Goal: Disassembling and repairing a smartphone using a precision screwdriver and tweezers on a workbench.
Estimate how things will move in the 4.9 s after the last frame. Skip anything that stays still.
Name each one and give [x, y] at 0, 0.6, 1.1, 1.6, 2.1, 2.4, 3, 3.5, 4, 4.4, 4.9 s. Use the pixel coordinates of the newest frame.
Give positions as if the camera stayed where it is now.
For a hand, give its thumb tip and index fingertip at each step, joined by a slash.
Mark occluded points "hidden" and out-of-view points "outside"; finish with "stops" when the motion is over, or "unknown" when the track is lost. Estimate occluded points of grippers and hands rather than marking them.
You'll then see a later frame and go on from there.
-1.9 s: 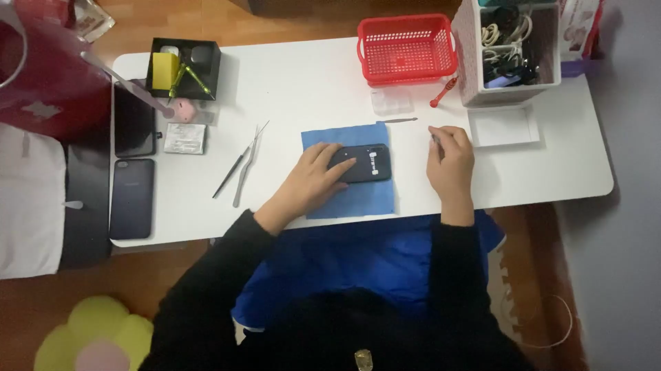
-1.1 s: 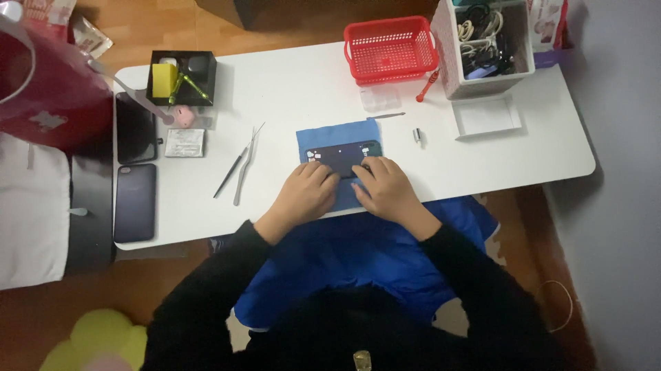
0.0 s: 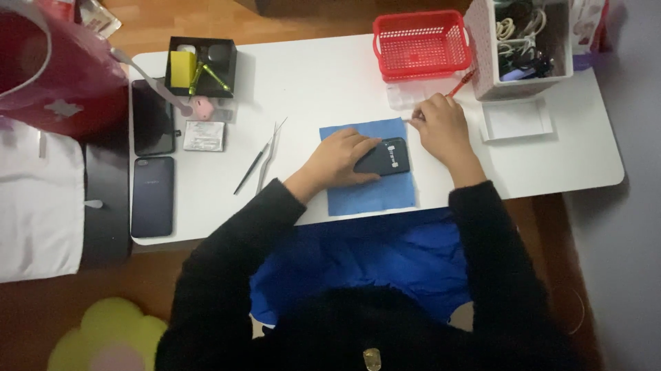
thin metal pry tool: [410, 120] [434, 109] [444, 174] [417, 149] [417, 150] [416, 149] [412, 156] [415, 153] [415, 157] [422, 166] [420, 170]
left hand: [378, 176]/[378, 140] [379, 182]/[377, 141] [400, 162]/[384, 134] [394, 152]/[387, 135] [394, 153]/[387, 136] [394, 152]/[388, 135] [394, 151]/[388, 136] [400, 171]/[400, 144] [397, 173]/[396, 159] [395, 169]/[395, 158] [397, 170]/[396, 138]
right hand: [414, 119]/[416, 114] [444, 118]/[438, 106] [459, 178]/[448, 175] [417, 153]/[414, 149] [422, 155]/[413, 151] [422, 156]/[414, 152] [418, 158]/[405, 154] [425, 154]/[413, 151] [425, 157]/[413, 154] [432, 166]/[419, 165] [419, 171]/[416, 168]

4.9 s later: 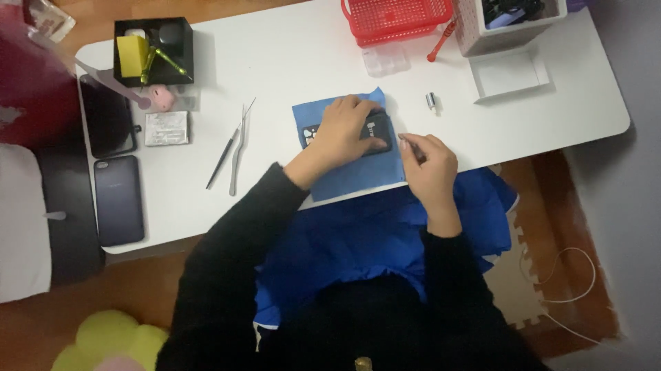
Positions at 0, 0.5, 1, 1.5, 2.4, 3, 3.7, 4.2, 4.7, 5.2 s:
dark smartphone: [346, 136] [334, 126] [349, 126] [351, 128] [343, 111] [326, 97] [322, 87] [344, 86] [339, 113] [354, 135]
phone back cover with stickers: [346, 136] [334, 126] [347, 126] [350, 129] [343, 111] [326, 97] [322, 87] [344, 86] [339, 113] [354, 135]
thin metal pry tool: [405, 139] [384, 106] [377, 110] [376, 115] [371, 121] [364, 130] [367, 117] [395, 105] [384, 117] [397, 131]
left hand: [381, 143]/[376, 107] [353, 96]/[349, 72] [354, 80]/[368, 73] [358, 85]/[371, 76] [333, 71]/[338, 61] [295, 60]/[299, 57] [277, 60]/[277, 57] [317, 81]/[292, 72] [339, 141]/[319, 87] [356, 162]/[342, 119]
right hand: [404, 140]/[401, 137] [382, 101]/[379, 109] [378, 115]/[371, 106] [376, 117]/[370, 118] [372, 122]/[366, 121] [365, 131]/[359, 121] [367, 119]/[361, 126] [396, 108]/[388, 106] [383, 119]/[377, 118] [397, 132]/[392, 134]

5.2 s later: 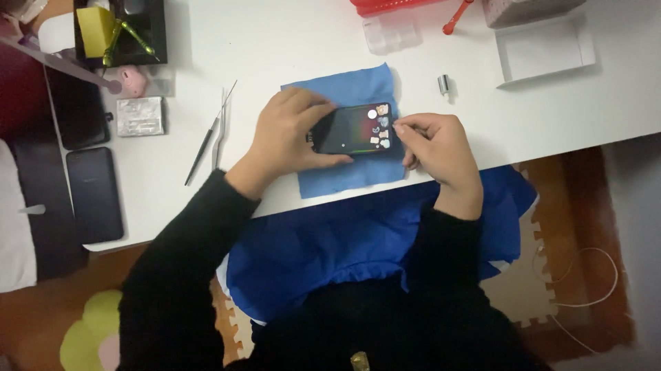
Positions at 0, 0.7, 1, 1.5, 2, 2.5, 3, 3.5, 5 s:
dark smartphone: [348, 129] [341, 123] [341, 123] [339, 126] [334, 127] [332, 125] [332, 124] [332, 126] [329, 133]
phone back cover with stickers: [348, 129] [345, 123] [344, 123] [342, 125] [339, 127] [337, 125] [336, 124] [337, 126] [295, 85]
thin metal pry tool: [399, 125] [396, 122] [396, 122] [395, 123] [389, 127] [387, 124] [388, 122] [387, 126] [441, 126]
left hand: [350, 160]/[334, 109] [382, 155]/[379, 93] [381, 154]/[379, 93] [378, 155]/[376, 93] [374, 154]/[374, 96] [371, 153]/[371, 95] [374, 152]/[370, 94] [373, 153]/[371, 99] [318, 93]/[275, 17]
right hand: [398, 127]/[392, 127] [397, 125]/[392, 123] [396, 125]/[392, 122] [396, 126]/[392, 122] [391, 130]/[386, 123] [389, 127]/[386, 122] [388, 125]/[385, 123] [387, 130]/[385, 126] [431, 125]/[430, 121]

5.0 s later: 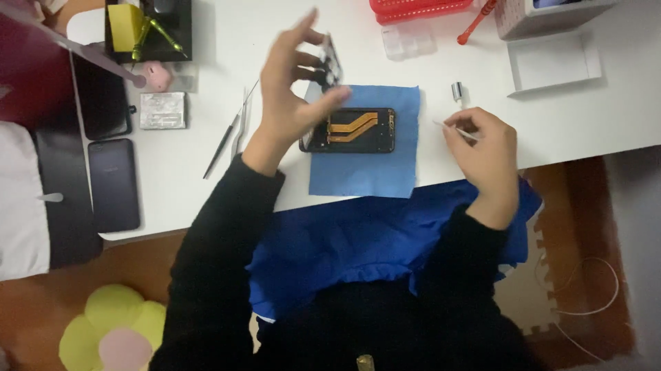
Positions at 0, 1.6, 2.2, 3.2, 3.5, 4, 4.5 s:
dark smartphone: [348, 131] [348, 131] [348, 131] [346, 147] [351, 147] [386, 112] [360, 129]
phone back cover with stickers: [324, 82] outside outside stops
thin metal pry tool: [456, 130] [450, 112] stops
blue cloth: [364, 141] [364, 141] [364, 141] [364, 141] [366, 142] [359, 129] [358, 129]
left hand: [346, 91]/[312, 17] [364, 89]/[350, 78] [328, 56]/[327, 66] [335, 93]/[323, 77] [333, 92]/[319, 82] [313, 87]/[303, 82] [315, 85]/[303, 80]
right hand: [447, 128]/[446, 124] outside [356, 26]/[366, 1] [354, 170]/[350, 117] [357, 178]/[359, 128] [357, 130]/[410, 75] [351, 135]/[391, 100]

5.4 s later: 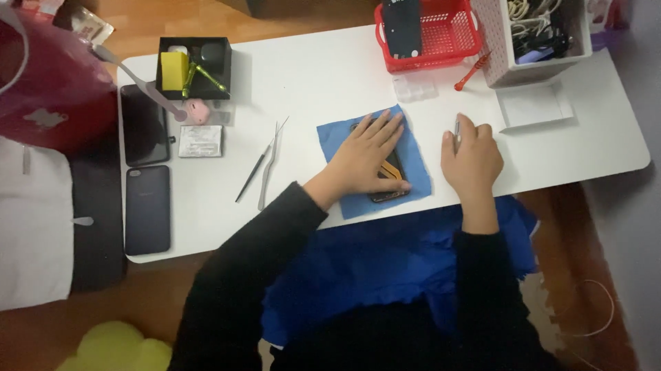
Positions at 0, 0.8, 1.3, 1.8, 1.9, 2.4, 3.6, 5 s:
thin metal pry tool: [456, 132] [417, 154] [405, 149] [398, 119] [398, 116] [395, 117] [498, 123] [511, 112]
small silver tool cap: hidden [422, 151] [423, 153] [440, 147] [450, 141] [451, 134] stops
left hand: [413, 189]/[404, 131] [419, 178]/[412, 161] [392, 146]/[395, 144] [379, 120]/[374, 120] [378, 119]/[373, 118] [378, 120]/[372, 120] [394, 138]/[394, 133] [260, 171]/[247, 170]
right hand: [452, 134]/[463, 120] [414, 154]/[418, 141] [414, 153]/[415, 147] [427, 144]/[434, 138] [437, 140]/[448, 134] [441, 131]/[452, 124] [506, 137]/[505, 140] [527, 125]/[527, 119]

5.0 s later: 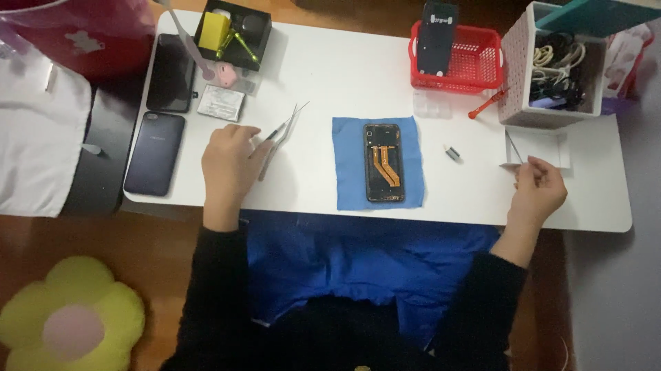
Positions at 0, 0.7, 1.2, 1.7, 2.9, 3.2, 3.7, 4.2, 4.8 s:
red precision screwdriver: [489, 103] [489, 103] [500, 105] [437, 104] [426, 115] [425, 114] [424, 113] [427, 112] [458, 110]
black-handled tweezers: [275, 133] [259, 127] [253, 127] [248, 136] stops
clear plastic compartment box: [433, 105] [433, 105] [433, 105] [433, 105] [416, 107] [415, 108] [411, 107] [410, 108] [430, 102]
left hand: [270, 145]/[258, 141] [246, 144]/[253, 132] [249, 134]/[251, 127] [384, 150]/[369, 130] [399, 115]/[399, 112] [389, 117]/[401, 111] [400, 95]/[402, 92] [389, 108]/[386, 104] [390, 141]/[385, 125]
right hand: [526, 164]/[528, 159] [532, 161]/[534, 151] [504, 94]/[508, 96] [437, 104]/[445, 86] [417, 124]/[426, 105] [417, 123]/[425, 106] [414, 117]/[428, 103] [417, 119]/[429, 101] [445, 101]/[435, 109]

